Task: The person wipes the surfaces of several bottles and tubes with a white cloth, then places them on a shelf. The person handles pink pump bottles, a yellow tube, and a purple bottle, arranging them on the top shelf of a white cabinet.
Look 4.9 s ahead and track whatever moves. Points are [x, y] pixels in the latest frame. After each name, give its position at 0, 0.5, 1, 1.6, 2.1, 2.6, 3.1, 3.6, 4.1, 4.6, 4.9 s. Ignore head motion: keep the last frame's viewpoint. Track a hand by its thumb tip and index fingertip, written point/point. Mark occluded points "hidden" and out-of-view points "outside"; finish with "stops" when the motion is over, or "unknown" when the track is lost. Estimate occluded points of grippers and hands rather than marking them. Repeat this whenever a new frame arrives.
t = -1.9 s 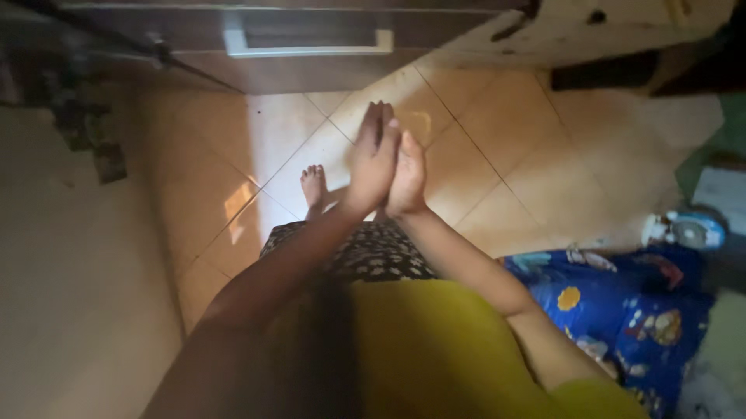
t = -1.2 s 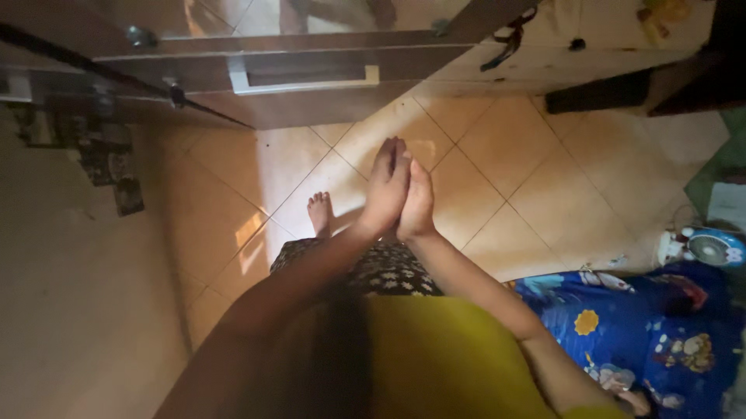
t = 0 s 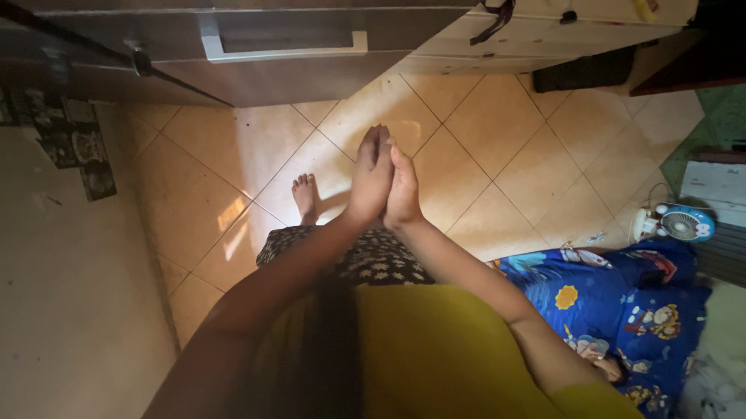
left hand: [387, 140]/[378, 126] [385, 142]/[378, 128] [389, 144]/[381, 129] [393, 148]/[383, 132] [399, 161]/[396, 140] [568, 162]/[571, 122] [673, 93]/[651, 71] outside outside outside outside
right hand: [399, 151]/[376, 133] [398, 151]/[374, 137] [402, 152]/[379, 134] [405, 156]/[379, 139] [414, 166]/[394, 144] [594, 161]/[583, 118] outside/[726, 116] outside outside outside outside

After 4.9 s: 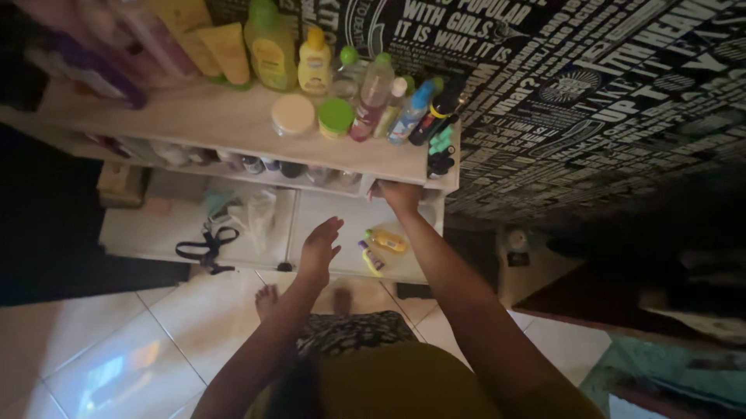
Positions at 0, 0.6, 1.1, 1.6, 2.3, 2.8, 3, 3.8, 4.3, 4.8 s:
dark round cosmetic jar: [381, 186] [386, 187] [398, 199] [336, 253] [312, 250] [315, 249] stops
bunch of pink makeup pencils: hidden [375, 200] [375, 200] [375, 200] [375, 200] [375, 200] [375, 200] [375, 200] [386, 194] [391, 207]
left hand: [330, 229]/[334, 219] [341, 246]/[343, 236] [347, 273]/[351, 252] [307, 249]/[329, 248] [312, 252]/[307, 251] [317, 252]/[299, 247] [317, 254]/[291, 243] [383, 225]/[385, 216] [377, 212]/[380, 204] [377, 218]/[382, 208]
right hand: [377, 175]/[386, 163] [378, 184]/[390, 169] [377, 208]/[397, 194] [311, 266]/[338, 244] [292, 257]/[304, 247] [303, 260]/[324, 237] [331, 268]/[348, 240] [402, 199]/[406, 185] [391, 178]/[388, 177] [393, 187]/[392, 180]

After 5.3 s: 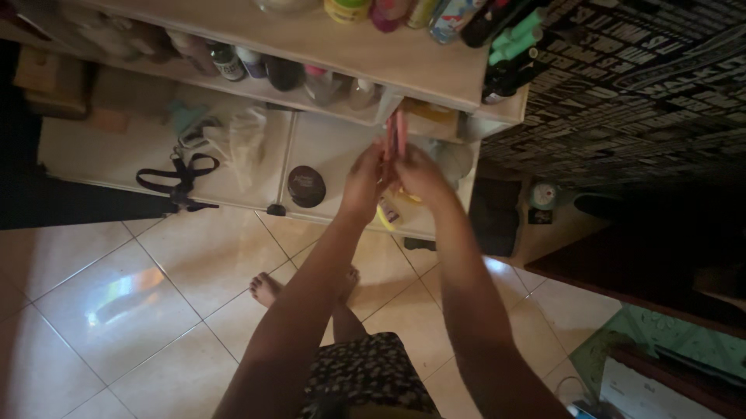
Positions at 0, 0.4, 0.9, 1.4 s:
bunch of pink makeup pencils: [396, 137] [361, 185] [278, 250] [228, 217]
left hand: [375, 144]/[390, 147] [375, 187]/[364, 177] [282, 226]/[250, 234] [229, 192]/[211, 212]
right hand: [394, 154]/[387, 153] [372, 210]/[370, 198] [409, 228]/[400, 243] [405, 222]/[385, 230]

